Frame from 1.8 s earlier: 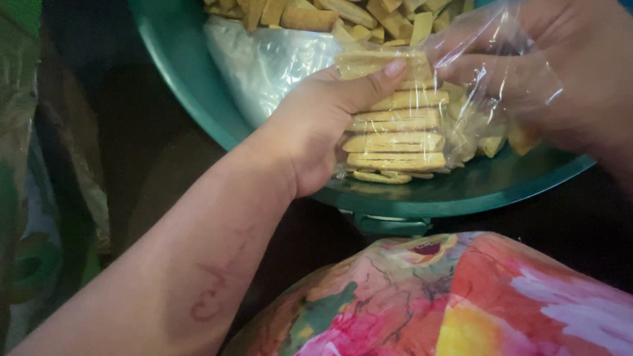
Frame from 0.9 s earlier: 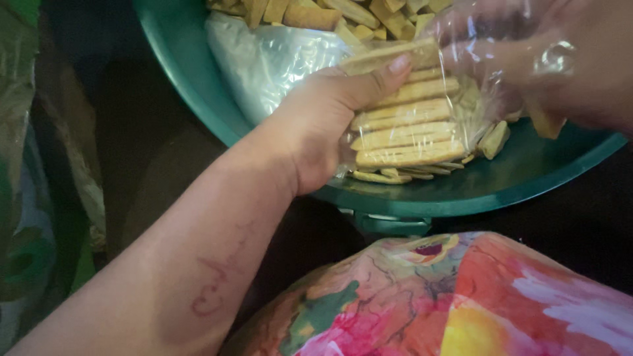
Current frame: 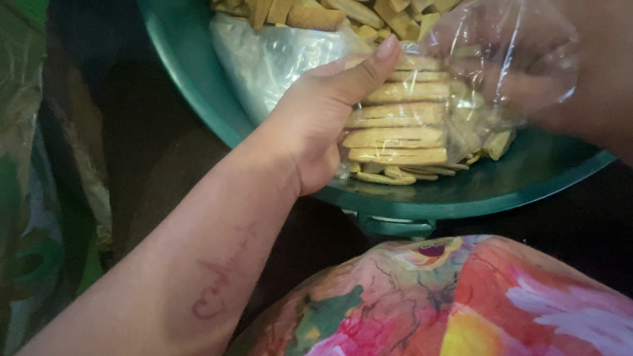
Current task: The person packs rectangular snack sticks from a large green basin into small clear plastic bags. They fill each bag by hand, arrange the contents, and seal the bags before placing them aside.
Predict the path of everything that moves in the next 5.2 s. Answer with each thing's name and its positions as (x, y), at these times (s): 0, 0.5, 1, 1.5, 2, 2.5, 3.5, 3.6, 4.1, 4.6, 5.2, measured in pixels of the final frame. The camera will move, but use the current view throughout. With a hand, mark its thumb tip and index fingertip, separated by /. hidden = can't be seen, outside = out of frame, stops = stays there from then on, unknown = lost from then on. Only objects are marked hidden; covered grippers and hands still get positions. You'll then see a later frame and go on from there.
clear plastic bag of snack sticks: (425, 101) (424, 112) (418, 109) (417, 87) (405, 80) (417, 90) (420, 102) (419, 104) (421, 114) (429, 115) (414, 97)
yellow snack stick: (529, 130) (529, 140) (504, 152) (518, 131) (526, 85) (484, 77) (451, 78) (440, 80) (423, 91) (422, 79) (394, 69)
left hand: (393, 37)/(412, 63) (399, 48)/(412, 69) (396, 72)/(411, 81) (389, 62)/(402, 68) (374, 61)/(383, 57) (386, 70)/(399, 64) (389, 64)/(408, 67) (390, 58)/(408, 66) (410, 84)/(425, 81) (403, 86)/(427, 77) (392, 79)/(392, 49)
right hand: (452, 71)/(430, 54) (452, 84)/(435, 63) (439, 97)/(437, 60) (476, 64)/(475, 67) (561, 67)/(550, 45) (519, 81)/(533, 42) (487, 95)/(495, 74) (482, 89)/(487, 67) (448, 100)/outside (457, 94)/(465, 72) (463, 99)/(463, 74)

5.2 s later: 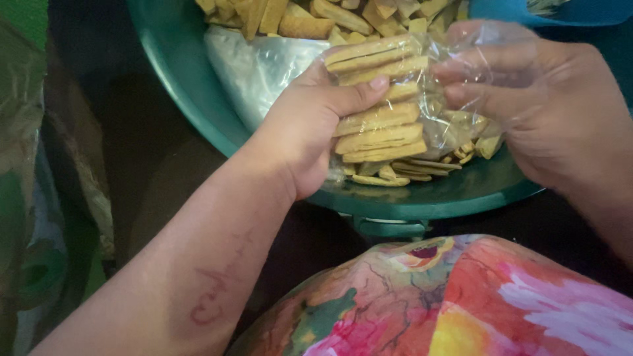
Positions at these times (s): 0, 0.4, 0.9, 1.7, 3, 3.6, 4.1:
clear plastic bag of snack sticks: (408, 99) (412, 106) (414, 102) (416, 107) (423, 129) (427, 123) (410, 105)
yellow snack stick: (388, 71) (395, 81) (403, 78) (399, 79) hidden hidden hidden
left hand: (385, 81)/(385, 51) (391, 92)/(390, 59) (393, 81)/(410, 84) (390, 79)/(408, 91) (403, 121)/(404, 96) (403, 113)/(407, 87) (384, 86)/(387, 82)
right hand: (457, 100)/(455, 75) (440, 102)/(453, 64) (437, 96)/(464, 76) (430, 90)/(460, 69) (456, 62)/(430, 12) (464, 85)/(446, 30) (503, 65)/(515, 39)

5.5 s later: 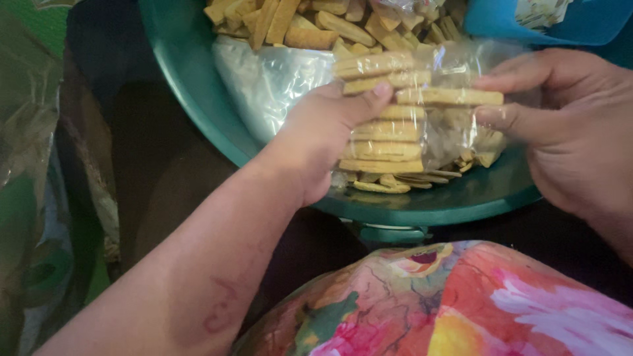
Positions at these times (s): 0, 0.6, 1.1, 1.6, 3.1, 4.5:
clear plastic bag of snack sticks: (410, 109) (421, 117) (427, 146) (424, 135) (422, 117) (378, 57)
yellow snack stick: (449, 97) (418, 108) (395, 123) hidden hidden hidden
blue plastic container of labels: (546, 20) (546, 20) (546, 20) (546, 20) (551, 52) (541, 57)
left hand: (387, 81)/(395, 84) (426, 111)/(430, 93) (427, 145)/(433, 112) (411, 127)/(395, 95) (404, 128)/(387, 86) (355, 68)/(346, 51)
right hand: (483, 113)/(492, 90) (453, 124)/(457, 97) (451, 147)/(454, 75) (538, 71)/(571, 1) (520, 88)/(516, 72) (517, 58)/(532, 48)

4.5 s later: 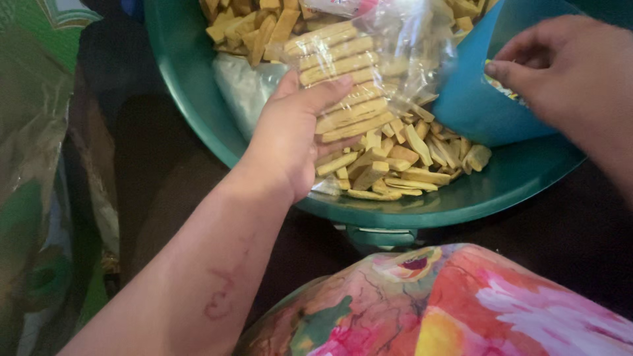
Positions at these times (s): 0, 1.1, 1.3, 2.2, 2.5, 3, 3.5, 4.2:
clear plastic bag of snack sticks: (366, 71) (408, 92) (420, 102) (416, 93) (414, 98) (402, 70) (413, 74) (416, 102)
small printed paper label: (500, 81) (492, 69) (494, 66) (504, 54) (525, 43) (562, 23) (474, 85) hidden
left hand: (344, 82)/(336, 65) (369, 71)/(388, 88) (383, 79)/(404, 101) (372, 81)/(387, 97) (377, 83)/(398, 101) (358, 75)/(379, 83) (354, 74)/(383, 97) (373, 84)/(393, 116)
right hand: (498, 73)/(512, 64) (530, 81)/(532, 76) (493, 68)/(497, 64) (543, 60)/(540, 70) (496, 81)/(496, 77) (573, 55)/(569, 51) (513, 89)/(518, 82) (485, 87)/(484, 90)

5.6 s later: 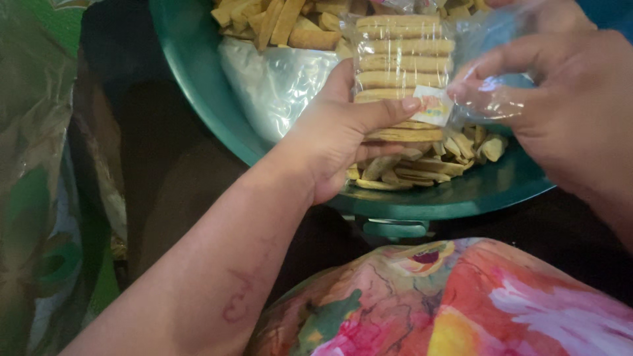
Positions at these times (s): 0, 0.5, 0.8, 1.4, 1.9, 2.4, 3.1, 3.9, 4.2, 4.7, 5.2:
clear plastic bag of snack sticks: (420, 77) (418, 71) (418, 82) (440, 86) (440, 94) hidden hidden hidden hidden hidden hidden
small printed paper label: (431, 105) (424, 104) (413, 118) (417, 105) (421, 125) hidden hidden hidden hidden hidden hidden
empty clear plastic bag: hidden hidden hidden hidden hidden (305, 92) (375, 95) (415, 145) (423, 122) (412, 158) (405, 147)
left hand: (414, 101)/(392, 66) (412, 106)/(390, 60) (414, 114)/(390, 64) (398, 83)/(388, 56) (408, 96)/(409, 78) (365, 131)/(367, 114) (369, 142)/(395, 82) (421, 117)/(407, 96) (386, 78)/(393, 86) (428, 146)/(419, 104) (400, 109)/(407, 105)
right hand: (457, 95)/(467, 80) (452, 89)/(453, 76) (435, 109)/(443, 88) (514, 54)/(497, 44) (513, 77)/(489, 57) (516, 92)/(506, 61) (472, 133)/(465, 68) (426, 117)/(430, 126) (451, 112)/(450, 132) (433, 135)/(427, 120) (434, 123)/(420, 129)

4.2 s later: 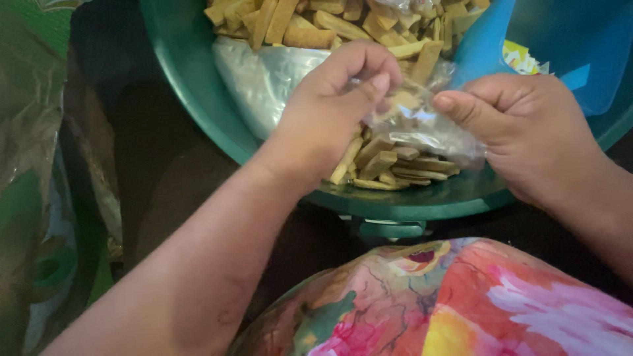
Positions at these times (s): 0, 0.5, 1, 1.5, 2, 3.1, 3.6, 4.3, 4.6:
empty clear plastic bag: (425, 121) (414, 157) (407, 146) (407, 139) (406, 135) (414, 138) (416, 120) (390, 81) (424, 53)
left hand: (390, 75)/(396, 83) (431, 145)/(422, 102) (403, 107)/(410, 103) (411, 73)/(414, 127) (401, 89)/(414, 119) (386, 95)/(395, 107) (380, 84)/(389, 92) (396, 126)/(407, 127) (338, 61)/(362, 94)
right hand: (453, 111)/(452, 132) (435, 135)/(430, 120) (436, 122)/(422, 129) (461, 93)/(436, 113) (458, 98)/(448, 127) (478, 79)/(467, 116) (468, 68)/(446, 91) (530, 43)/(427, 17) (421, 150)/(415, 38)

